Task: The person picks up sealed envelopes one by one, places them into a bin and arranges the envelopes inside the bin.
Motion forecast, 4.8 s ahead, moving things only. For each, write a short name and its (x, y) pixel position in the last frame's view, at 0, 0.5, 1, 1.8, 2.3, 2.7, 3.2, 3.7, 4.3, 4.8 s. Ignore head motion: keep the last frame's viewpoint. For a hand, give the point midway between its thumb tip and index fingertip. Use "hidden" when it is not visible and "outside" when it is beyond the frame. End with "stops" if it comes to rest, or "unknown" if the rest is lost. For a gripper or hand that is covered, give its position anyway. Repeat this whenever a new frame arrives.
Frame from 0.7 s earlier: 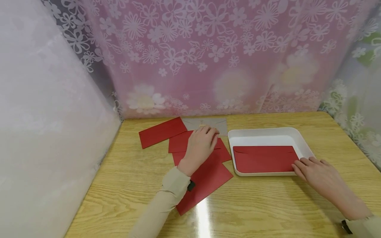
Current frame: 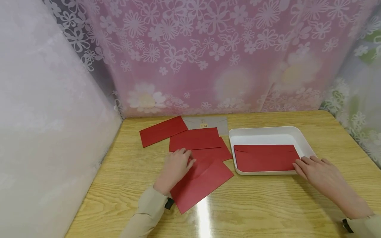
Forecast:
red envelope: (199, 183) (200, 184) (201, 184) (198, 178) (200, 168) (207, 159) (231, 146) (256, 136) (271, 137) (267, 153)
left hand: (197, 160) (197, 177) (198, 178) (202, 165) (204, 157) (211, 146) (232, 133) (255, 123) (272, 124) (272, 140)

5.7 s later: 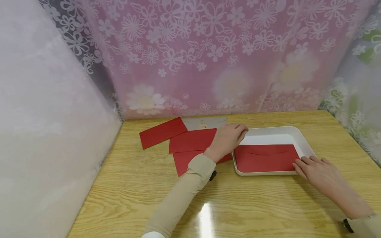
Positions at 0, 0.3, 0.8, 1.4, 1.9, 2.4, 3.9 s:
red envelope: (163, 132) (163, 132) (163, 132) (164, 134) (167, 139) (172, 144) (191, 152)
left hand: (250, 131) (230, 127) (202, 130) (191, 138) (196, 144) (201, 152) (192, 145)

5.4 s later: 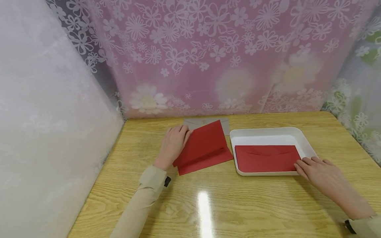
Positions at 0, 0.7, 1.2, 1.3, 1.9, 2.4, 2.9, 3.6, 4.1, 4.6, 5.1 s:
red envelope: (199, 143) (233, 134) (267, 131) (269, 136) (268, 155) (269, 159) stops
left hand: (194, 133) (228, 122) (256, 121) (260, 125) (265, 141) (259, 135) (233, 128) (197, 134) (194, 139) (195, 136) (198, 124)

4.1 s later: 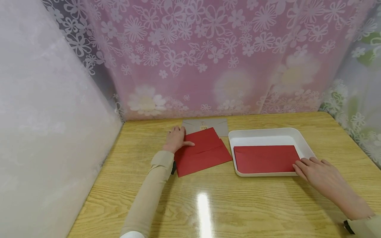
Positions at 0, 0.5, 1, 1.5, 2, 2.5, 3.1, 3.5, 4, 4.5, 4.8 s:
red envelope: (197, 142) (197, 143) (198, 138) (201, 132) (221, 125) (254, 125) (268, 147) (268, 156) (267, 159) stops
left hand: (193, 140) (193, 137) (196, 126) (200, 119) (217, 114) (247, 113) (264, 134) (264, 143) (251, 134) (222, 132) (205, 138)

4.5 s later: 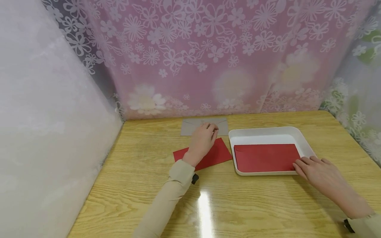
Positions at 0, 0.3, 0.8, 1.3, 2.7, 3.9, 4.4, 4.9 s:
red envelope: (207, 156) (207, 156) (207, 156) (202, 159) (203, 137) (268, 134) (268, 155) (268, 158)
left hand: (222, 131) (205, 137) (195, 149) (195, 156) (195, 129) (253, 125) (259, 141) (248, 132)

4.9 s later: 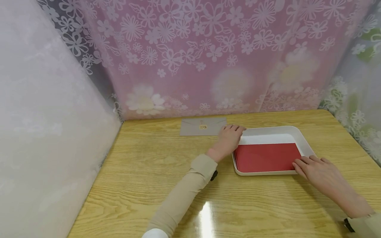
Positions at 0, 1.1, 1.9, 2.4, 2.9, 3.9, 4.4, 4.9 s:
grey envelope with gold seal: (204, 126) (203, 128) (200, 139) (201, 146) (200, 155) (200, 160) stops
left hand: (247, 131) (214, 136) (213, 148) (213, 156) (213, 165) (197, 152) (196, 157) (196, 148)

